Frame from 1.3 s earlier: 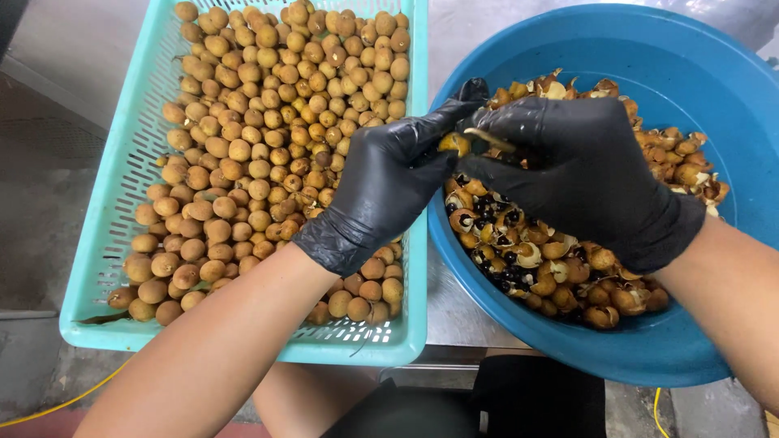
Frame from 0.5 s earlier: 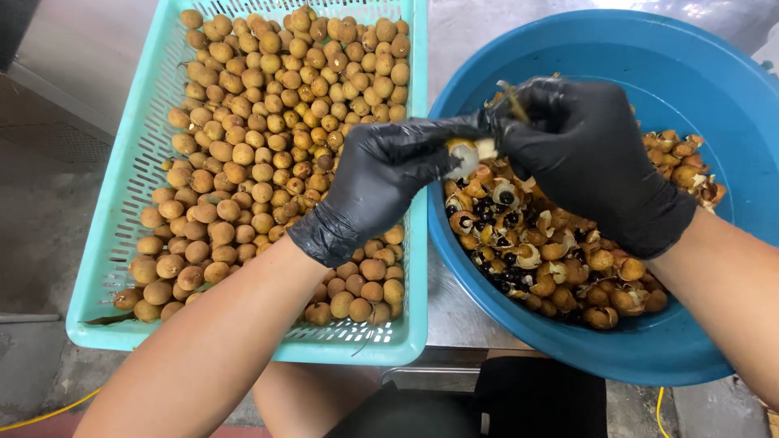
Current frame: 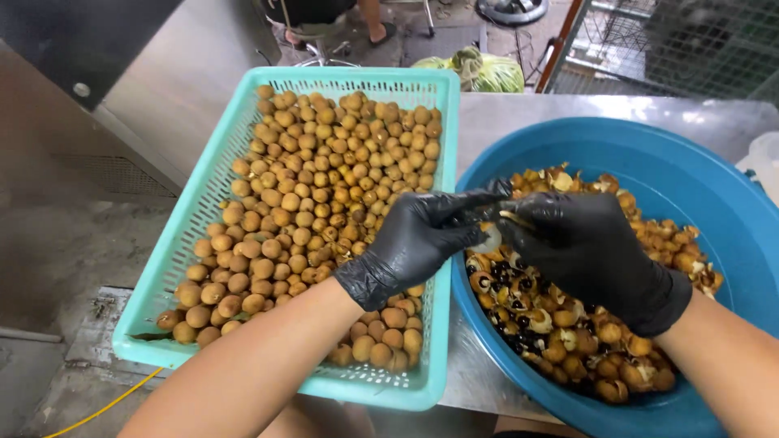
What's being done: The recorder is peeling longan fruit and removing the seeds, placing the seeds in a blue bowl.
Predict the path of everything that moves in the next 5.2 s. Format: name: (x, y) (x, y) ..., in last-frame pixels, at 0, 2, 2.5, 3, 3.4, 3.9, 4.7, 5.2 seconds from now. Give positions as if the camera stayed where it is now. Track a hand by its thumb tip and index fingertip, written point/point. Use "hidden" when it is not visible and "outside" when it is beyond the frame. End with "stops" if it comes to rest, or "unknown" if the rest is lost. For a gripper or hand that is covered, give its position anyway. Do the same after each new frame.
small metal pitting tool: (516, 219) hidden hidden (702, 126) (556, 153) (534, 163) (517, 181) (510, 187)
longan fruit: hidden hidden hidden hidden hidden (424, 177) (477, 159) (488, 174)
left hand: (483, 236)/(492, 198) (373, 197)/(371, 198) (357, 192)/(355, 190) (354, 196)/(355, 195) (356, 201)/(355, 199) (424, 188)/(442, 165) (482, 169)/(495, 130) (495, 181)/(504, 149)

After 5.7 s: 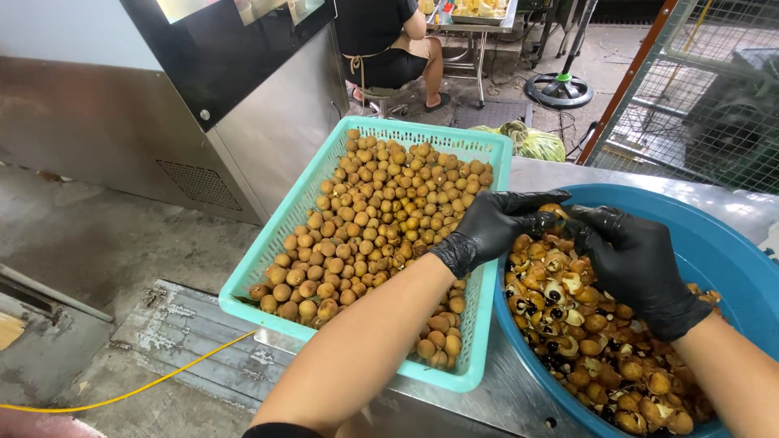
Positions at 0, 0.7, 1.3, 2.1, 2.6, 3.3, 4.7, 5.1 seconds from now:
small metal pitting tool: (565, 215) (568, 218) (584, 214) (576, 220) hidden hidden hidden hidden
longan fruit: (550, 214) (552, 217) (563, 220) (557, 210) (568, 217) (569, 210) (561, 232) (558, 227)
left hand: (553, 218)/(563, 197) (556, 224)/(557, 207) (559, 214)/(563, 200) (563, 220)/(572, 193) (558, 227)/(586, 193) (569, 219)/(581, 183) (567, 242)/(573, 215) (556, 229)/(565, 219)
right hand: (578, 233)/(572, 211) (579, 238)/(577, 218) (586, 237)/(580, 216) (591, 240)/(580, 219) (597, 235)/(588, 219) (596, 238)/(585, 214) (581, 244)/(574, 248) (578, 242)/(570, 249)

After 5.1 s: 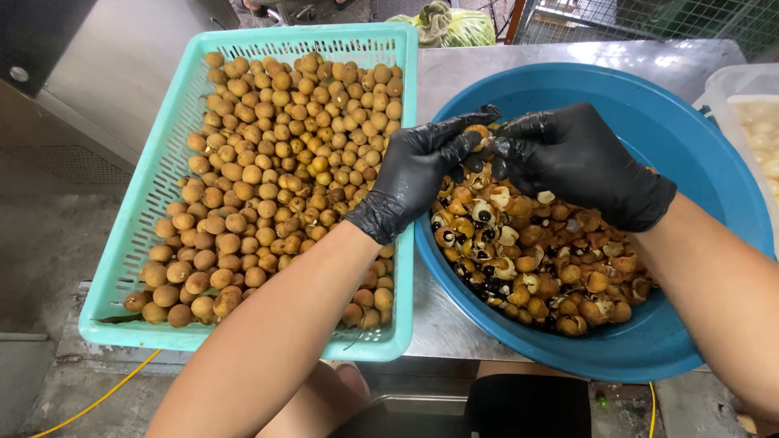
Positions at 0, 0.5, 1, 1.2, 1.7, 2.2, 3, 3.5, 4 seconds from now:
small metal pitting tool: hidden (489, 137) (492, 143) (490, 139) (490, 130) (516, 129) (506, 139) (619, 113) (725, 87)
longan fruit: (477, 136) (469, 143) (464, 150) (464, 156) (465, 145) (471, 147) (469, 143) hidden hidden
left hand: (474, 140)/(486, 123) (465, 135)/(476, 122) (462, 157)/(463, 130) (466, 159)/(468, 133) (464, 147)/(467, 120) (477, 149)/(478, 110) (468, 145)/(473, 108) (354, 143)/(347, 150) (357, 183)/(355, 181)
right hand: (502, 151)/(496, 160) (496, 154)/(493, 143) (478, 161)/(481, 146) (481, 156)/(482, 147) (473, 153)/(477, 146) (490, 145)/(487, 141) (483, 163)/(479, 128) unknown

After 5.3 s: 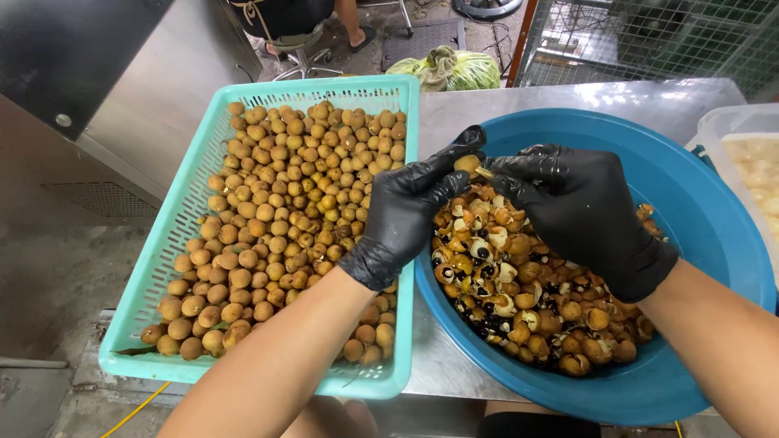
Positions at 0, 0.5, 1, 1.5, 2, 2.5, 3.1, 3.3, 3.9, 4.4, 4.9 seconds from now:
small metal pitting tool: (487, 174) (502, 184) (502, 183) (510, 185) (499, 190) (498, 185) (511, 172) (514, 169) (494, 182) hidden hidden
longan fruit: (467, 167) (482, 178) (477, 177) (486, 176) (476, 183) (476, 180) (482, 187) (484, 187) (475, 180) (487, 198) (477, 194)
left hand: (467, 182)/(471, 145) (481, 188)/(482, 155) (473, 189)/(481, 171) (478, 195)/(480, 161) (482, 197)/(486, 162) (481, 195)/(484, 161) (482, 199)/(491, 169) (479, 192)/(487, 168) (467, 187)/(475, 165) (482, 201)/(491, 175) (473, 202)/(485, 172)
right hand: (499, 186)/(498, 163) (512, 189)/(500, 161) (523, 199)/(505, 169) (517, 196)/(505, 171) (511, 201)/(502, 177) (508, 199)/(504, 172) (516, 199)/(508, 208) (515, 197)/(508, 201) (513, 198)/(498, 182) (515, 210)/(507, 213) (498, 212)/(499, 203)

